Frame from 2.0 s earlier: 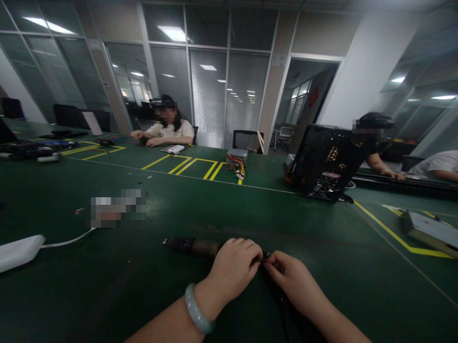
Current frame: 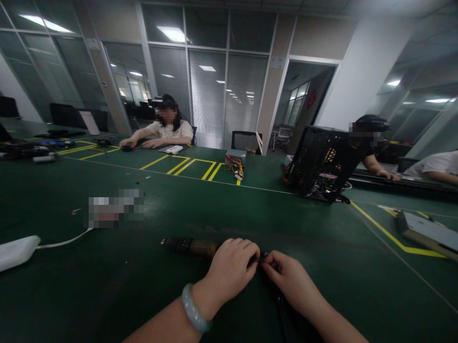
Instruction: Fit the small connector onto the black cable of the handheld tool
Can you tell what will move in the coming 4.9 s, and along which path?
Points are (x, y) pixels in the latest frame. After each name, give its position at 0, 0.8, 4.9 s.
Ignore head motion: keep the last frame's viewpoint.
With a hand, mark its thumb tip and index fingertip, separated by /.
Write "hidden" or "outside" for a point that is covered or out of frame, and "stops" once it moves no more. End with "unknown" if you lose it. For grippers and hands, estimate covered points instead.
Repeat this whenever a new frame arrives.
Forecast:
left hand: (255, 262)/(258, 259) (255, 262)/(259, 260) (262, 252)/(264, 235)

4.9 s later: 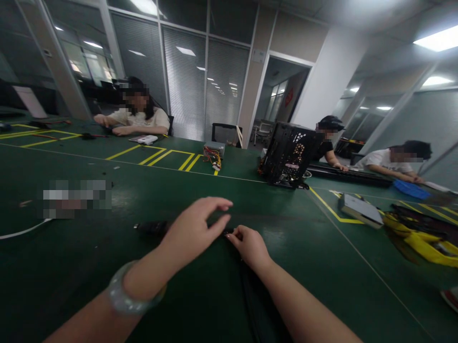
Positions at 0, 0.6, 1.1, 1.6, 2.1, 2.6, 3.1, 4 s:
left hand: (225, 222)/(227, 210) (225, 236)/(229, 236) (225, 236)/(228, 237) (224, 234)/(228, 235) (226, 234)/(228, 234) (221, 232)/(226, 230) stops

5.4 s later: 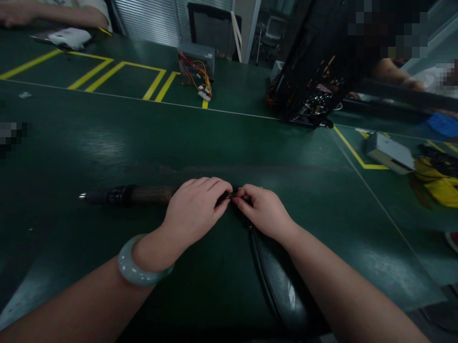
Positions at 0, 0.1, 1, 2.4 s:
left hand: (227, 199)/(230, 192) (227, 200)/(230, 192) (228, 199)/(231, 194) (220, 213)/(232, 203)
right hand: (237, 200)/(238, 202) (237, 200)/(238, 202) (238, 200)/(239, 202) (234, 199)/(234, 191)

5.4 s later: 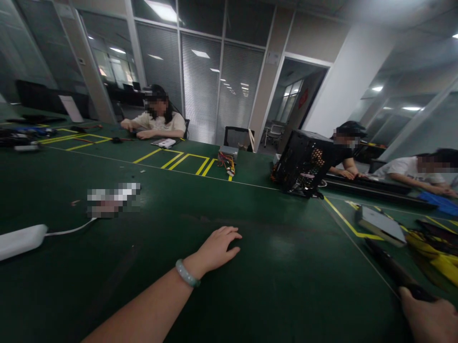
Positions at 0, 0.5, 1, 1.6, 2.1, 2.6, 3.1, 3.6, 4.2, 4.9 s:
black corded electric screwdriver: hidden hidden (364, 300) (265, 263) (268, 269) (265, 273) (262, 271) (206, 226) (203, 224) (205, 221)

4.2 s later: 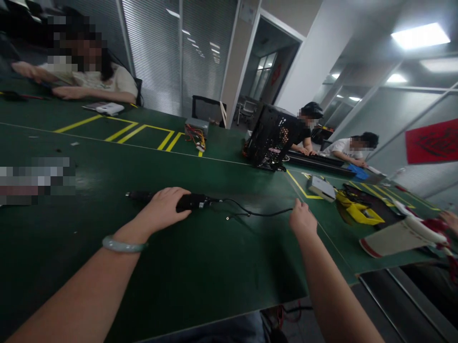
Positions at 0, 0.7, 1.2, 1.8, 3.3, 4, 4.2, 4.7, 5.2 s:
left hand: (190, 211)/(191, 195) (200, 205)/(203, 191) (200, 208)/(203, 197) (190, 209)/(195, 199) (203, 209)/(203, 208) stops
right hand: (297, 212)/(296, 200) (232, 222)/(232, 214) (233, 211)/(232, 211) (213, 213)/(210, 212) stops

